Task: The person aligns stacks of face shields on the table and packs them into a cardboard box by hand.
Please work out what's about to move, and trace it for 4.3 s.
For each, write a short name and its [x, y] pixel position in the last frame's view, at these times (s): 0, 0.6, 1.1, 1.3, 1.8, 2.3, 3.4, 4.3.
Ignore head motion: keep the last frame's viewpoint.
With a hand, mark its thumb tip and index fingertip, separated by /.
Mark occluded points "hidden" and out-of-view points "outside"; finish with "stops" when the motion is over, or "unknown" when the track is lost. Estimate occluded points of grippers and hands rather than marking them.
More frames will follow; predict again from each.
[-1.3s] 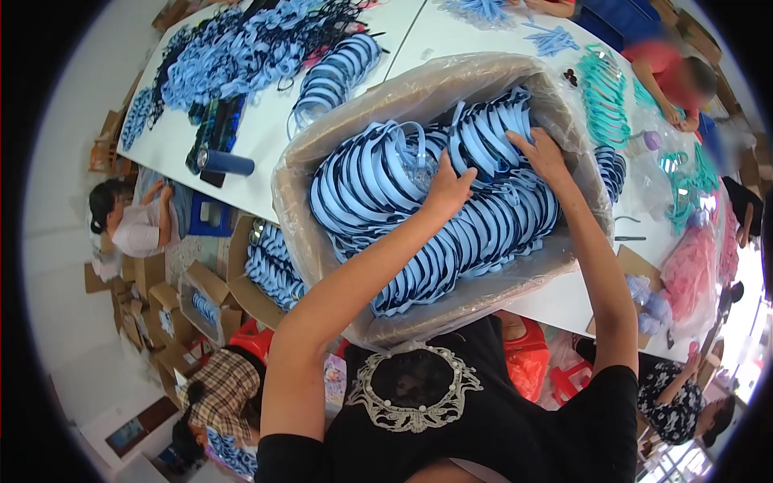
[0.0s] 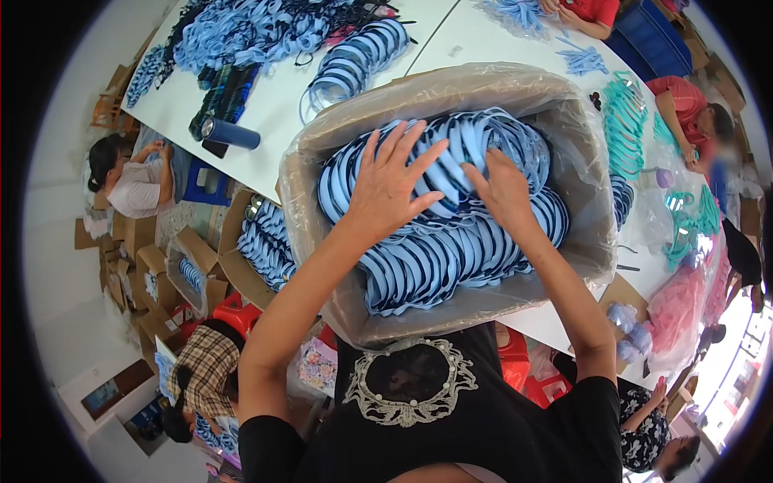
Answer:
stack of blue face shields: [483, 157] [466, 160] [460, 166] [466, 165] [462, 166] [474, 168] [461, 167] [461, 167]
left hand: [437, 193]/[446, 143] [433, 197]/[429, 150] [389, 171]/[376, 138] [394, 176]/[376, 141] [383, 166]/[371, 139] [405, 161]/[411, 139] [300, 102]/[311, 102] [332, 72]/[343, 85]
right hand: [467, 168]/[485, 161] [457, 166]/[477, 166] [461, 165]/[478, 164] [461, 166]/[477, 160] [461, 166]/[478, 162] [460, 166]/[477, 161] [355, 44]/[356, 45] [344, 59]/[338, 43]

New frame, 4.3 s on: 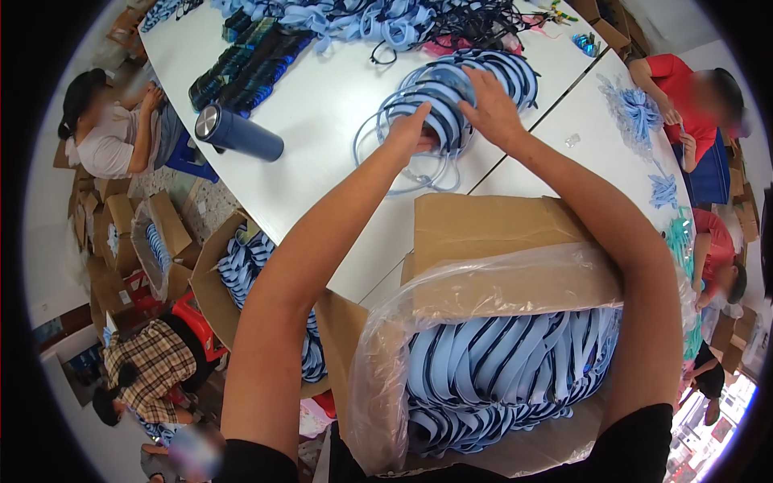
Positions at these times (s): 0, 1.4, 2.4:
stack of blue face shields: [457, 97] [458, 117] [721, 235]
left hand: [428, 102]/[429, 121] [452, 110]/[442, 128] unknown
right hand: [462, 95]/[465, 66] [488, 97]/[507, 91] [740, 379]/[711, 310]

